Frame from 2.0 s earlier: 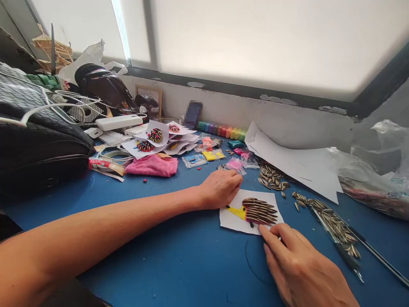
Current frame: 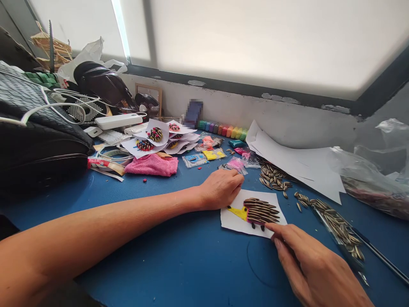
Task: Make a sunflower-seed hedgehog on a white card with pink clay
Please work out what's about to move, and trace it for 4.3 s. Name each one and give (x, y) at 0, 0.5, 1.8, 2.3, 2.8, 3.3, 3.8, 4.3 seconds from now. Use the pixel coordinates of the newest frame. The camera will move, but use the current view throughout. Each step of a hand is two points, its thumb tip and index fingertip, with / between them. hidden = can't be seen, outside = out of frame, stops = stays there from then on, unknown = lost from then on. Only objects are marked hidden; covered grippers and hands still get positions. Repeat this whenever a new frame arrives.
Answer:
left hand: (238, 185)/(236, 188) (238, 186)/(236, 189) (239, 186)/(237, 189) (225, 185)/(240, 187) (230, 184)/(238, 184) (230, 185)/(239, 177) (231, 186)/(239, 180) (228, 179)/(241, 171)
right hand: (276, 240)/(264, 224) (282, 236)/(273, 237) (287, 231)/(282, 238) (294, 222)/(283, 216) (296, 218)/(303, 234) (295, 215)/(293, 234) (295, 215)/(285, 215) (291, 202)/(282, 209)

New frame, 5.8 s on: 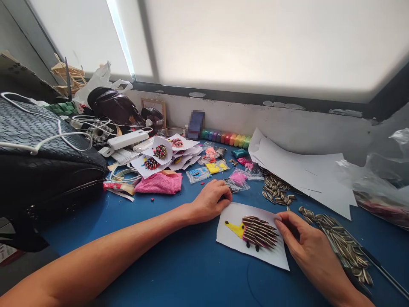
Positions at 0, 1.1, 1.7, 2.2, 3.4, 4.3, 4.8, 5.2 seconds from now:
packet of magenta clay: (238, 177) (238, 176) (233, 175) (228, 173) stops
clear bag with pink clay: (254, 174) (254, 174) (254, 174) (254, 176) (273, 216) (268, 226) (277, 217) (274, 215)
left hand: (227, 201)/(228, 204) (228, 174)/(230, 167) (241, 179)/(244, 178) (249, 177)/(251, 181) (283, 192)/(283, 198) (264, 214)/(270, 223) (275, 227)/(270, 215) (274, 222)/(269, 205)
right hand: (274, 220)/(274, 226) (276, 221)/(272, 222) (276, 219)/(273, 223) (277, 219)/(272, 223) (292, 224)/(276, 222) (281, 230)/(267, 228) (285, 222)/(270, 214) (286, 221)/(270, 212)

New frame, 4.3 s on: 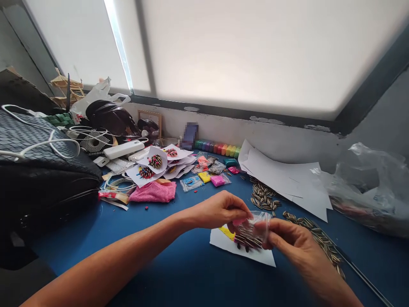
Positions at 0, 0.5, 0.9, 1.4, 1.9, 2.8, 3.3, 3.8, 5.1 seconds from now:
clear bag with pink clay: (253, 228) (261, 219) (259, 217) (261, 223) (261, 223) (257, 222) (255, 221) (255, 222) (263, 235)
left hand: (249, 216)/(254, 224) (256, 226)/(254, 217) (255, 222)/(253, 208) (252, 222)/(247, 216) (264, 222)/(252, 218) (260, 224)/(247, 226) (252, 221)/(248, 230) (252, 224)/(252, 225) (267, 222)/(265, 215)
right hand: (260, 228)/(251, 228) (264, 221)/(254, 216) (264, 220)/(254, 214) (267, 221)/(262, 233) (261, 223)/(254, 220) (252, 228)/(246, 214) (254, 231)/(242, 215) (254, 224)/(263, 230) (257, 225)/(257, 226)

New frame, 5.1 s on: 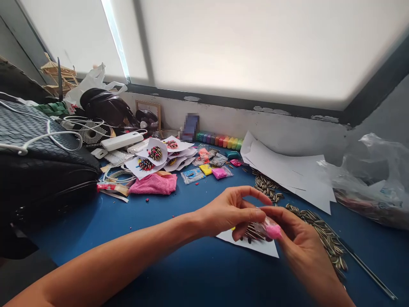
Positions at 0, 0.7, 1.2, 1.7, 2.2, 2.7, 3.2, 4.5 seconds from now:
clear bag with pink clay: (270, 228) (268, 214) (267, 217) (257, 212) (261, 216) (251, 225) (250, 227) (242, 213)
left hand: (275, 215)/(271, 207) (276, 214)/(268, 209) (270, 213)/(266, 198) (269, 205)/(255, 211) (277, 214)/(261, 221) (277, 215)/(261, 222) (276, 218)/(261, 228) (264, 205)/(262, 207)
right hand: (263, 217)/(262, 218) (267, 213)/(270, 220) (268, 213)/(272, 220) (263, 220)/(262, 218) (269, 218)/(260, 213) (268, 222)/(261, 218) (267, 226)/(259, 220) (286, 209)/(280, 209)

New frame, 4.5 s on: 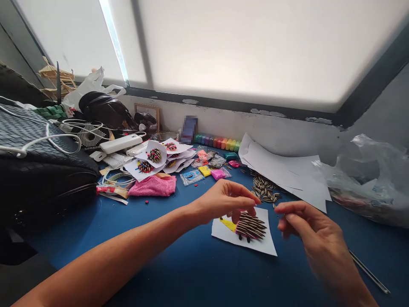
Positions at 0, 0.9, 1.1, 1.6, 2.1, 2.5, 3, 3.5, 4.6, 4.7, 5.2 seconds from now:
clear bag with pink clay: (240, 212) (232, 203) (233, 204) (231, 205) (229, 205) (218, 201) (219, 202) (219, 202) (220, 204) (220, 204) (229, 215)
small pink clay ball: (276, 207) (264, 207) (264, 207) (264, 209) (265, 210) (265, 211) (257, 209) (256, 208) (246, 215) stops
left hand: (261, 204)/(260, 207) (253, 193)/(246, 199) (254, 191)/(243, 200) (256, 192)/(242, 202) (250, 194)/(251, 199) (228, 192)/(225, 196) (226, 197)/(225, 200) (226, 198)/(227, 200) (230, 199)/(232, 201) (230, 199)/(232, 201) (248, 205)/(252, 201)
right hand: (283, 207)/(277, 208) (266, 213)/(261, 212) (264, 214)/(266, 219) (267, 210)/(269, 227) (265, 211)/(261, 211) (267, 212)/(264, 216) (258, 208)/(255, 210) (256, 208)/(254, 210) (249, 212)/(246, 215) (249, 212)/(245, 215) (245, 212)/(238, 208)

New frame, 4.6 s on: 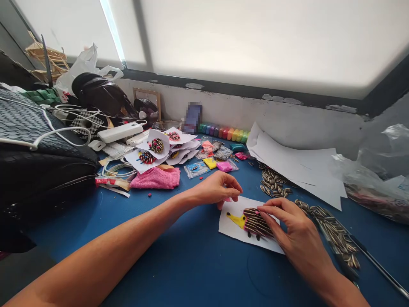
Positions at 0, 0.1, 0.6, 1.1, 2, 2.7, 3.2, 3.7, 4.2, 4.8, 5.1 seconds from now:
clear bag with pink clay: (228, 200) (228, 200) (240, 213) (239, 208) stops
small pink clay ball: hidden hidden hidden (279, 210) (271, 216) stops
left hand: (239, 195)/(241, 197) (239, 195)/(241, 197) (263, 204)/(266, 199) (260, 194)/(260, 200) (259, 194)/(257, 203) (261, 193)/(258, 201) (261, 195)/(258, 203) (259, 196)/(259, 204) (260, 193)/(258, 200) (262, 195)/(260, 204) (261, 196)/(259, 205)
right hand: (261, 211)/(257, 213) (262, 210)/(256, 212) (260, 213)/(250, 206) (277, 210)/(278, 212) (271, 216)/(271, 222) (275, 215)/(271, 219) (274, 217)/(271, 223) (272, 216)/(271, 223) (271, 215)/(270, 224) (274, 218)/(271, 223) (272, 219)/(269, 221)

